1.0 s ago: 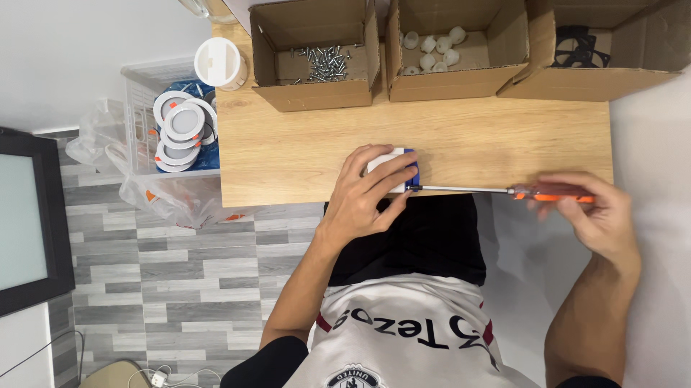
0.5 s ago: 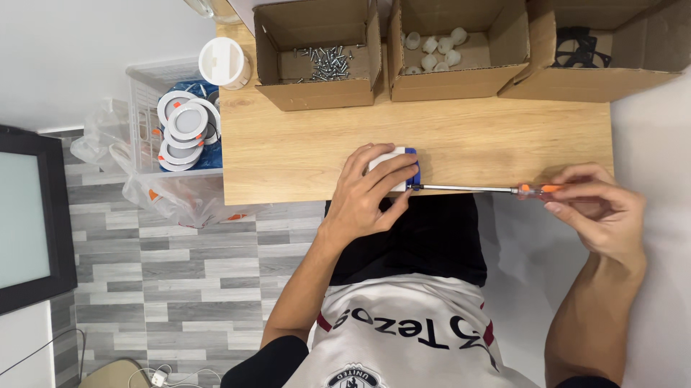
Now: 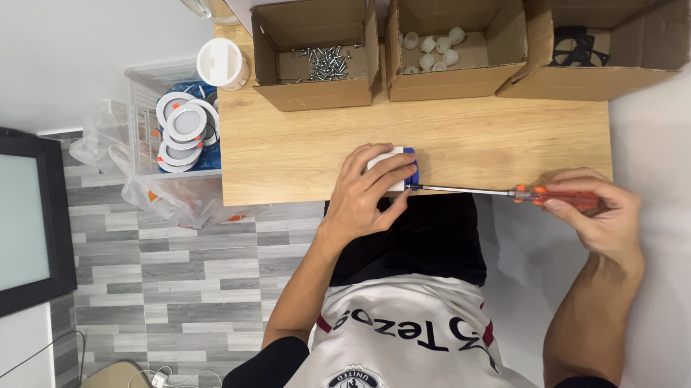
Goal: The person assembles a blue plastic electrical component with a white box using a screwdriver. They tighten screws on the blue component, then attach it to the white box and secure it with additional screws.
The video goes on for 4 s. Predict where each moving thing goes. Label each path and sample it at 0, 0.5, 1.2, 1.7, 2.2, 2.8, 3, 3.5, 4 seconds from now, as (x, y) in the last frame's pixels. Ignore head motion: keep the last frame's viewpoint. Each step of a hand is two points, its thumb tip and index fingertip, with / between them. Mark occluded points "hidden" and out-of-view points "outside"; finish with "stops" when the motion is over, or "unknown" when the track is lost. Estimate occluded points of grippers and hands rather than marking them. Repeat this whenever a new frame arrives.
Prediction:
orange-handled screwdriver: (512, 193) (510, 195) (512, 195) (512, 195) (524, 197) (539, 193) (535, 195) (525, 153) (487, 141)
small metal screw: (410, 186) (410, 187) (411, 188) (411, 188) (416, 184) (426, 181) hidden hidden hidden
left hand: (409, 186)/(413, 171) (408, 186)/(413, 172) (408, 186)/(413, 172) (409, 187)/(414, 173) (413, 182)/(410, 185) (424, 186)/(421, 184) (431, 184)/(433, 182) (353, 51)/(362, 44) (410, 145)/(407, 125)
right hand: (546, 204)/(552, 189) (563, 192)/(543, 185) (565, 191)/(552, 188) (564, 192)/(553, 185) (571, 214)/(580, 208) (592, 211)/(603, 208) (586, 212)/(598, 209) (564, 171)/(578, 165) (515, 158)/(525, 145)

